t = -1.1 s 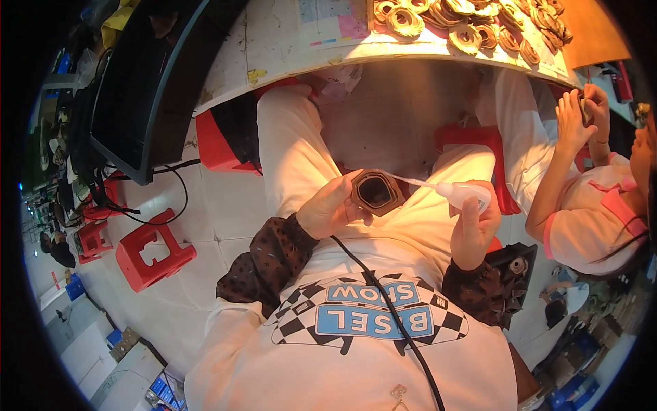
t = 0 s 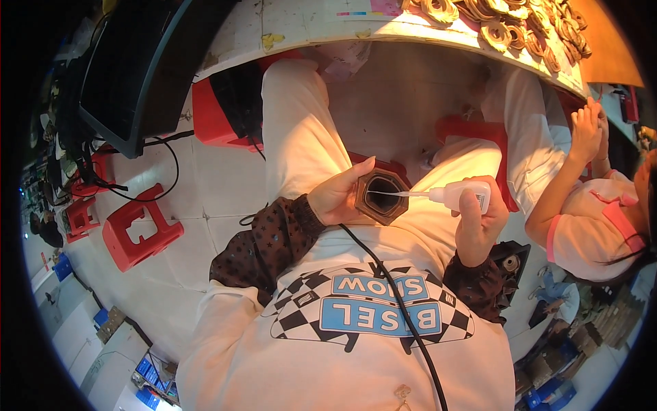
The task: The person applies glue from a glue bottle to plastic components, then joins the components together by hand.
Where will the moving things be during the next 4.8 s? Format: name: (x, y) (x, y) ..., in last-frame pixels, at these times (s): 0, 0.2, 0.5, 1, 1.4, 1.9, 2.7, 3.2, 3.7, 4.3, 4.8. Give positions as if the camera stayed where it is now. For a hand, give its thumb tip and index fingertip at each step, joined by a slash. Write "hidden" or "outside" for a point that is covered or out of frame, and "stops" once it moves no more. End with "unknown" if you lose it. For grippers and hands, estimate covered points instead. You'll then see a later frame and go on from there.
brown octagonal plastic component: (382, 196) (382, 197) (382, 197) (381, 197) (380, 196) (379, 196) (364, 184) (331, 173) (310, 162) (304, 150) (313, 141)
white glue bottle with long nozzle: (462, 196) (458, 195) (455, 193) (453, 194) (453, 192) (455, 190) (446, 158) (404, 87) outside outside outside
left hand: (369, 155)/(398, 182) (371, 156)/(399, 183) (371, 156)/(399, 184) (370, 157)/(398, 184) (370, 155)/(398, 182) (368, 155)/(400, 183) (331, 149)/(374, 168) (301, 138)/(335, 155) (276, 129)/(314, 148) (277, 123)/(299, 131) (289, 121)/(303, 113)
right hand: (465, 192)/(459, 189) (464, 189)/(456, 188) (460, 187)/(452, 189) (458, 188)/(452, 191) (459, 186)/(452, 191) (460, 183)/(451, 189) (459, 151)/(441, 154) (390, 96)/(374, 89) (301, 10)/(319, 1) (325, 27)/(353, 1) (416, 138)/(424, 127)

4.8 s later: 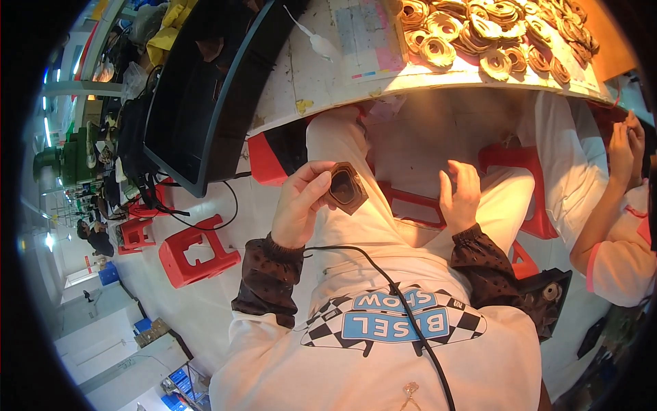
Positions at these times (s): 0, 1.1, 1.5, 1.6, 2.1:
brown octagonal plastic component: (344, 188) (330, 179) (325, 175) (323, 175) (322, 170)
left hand: (322, 174)/(336, 165) (327, 186)/(326, 154) (329, 188)/(321, 149) (329, 190)/(320, 149) (332, 197)/(317, 144)

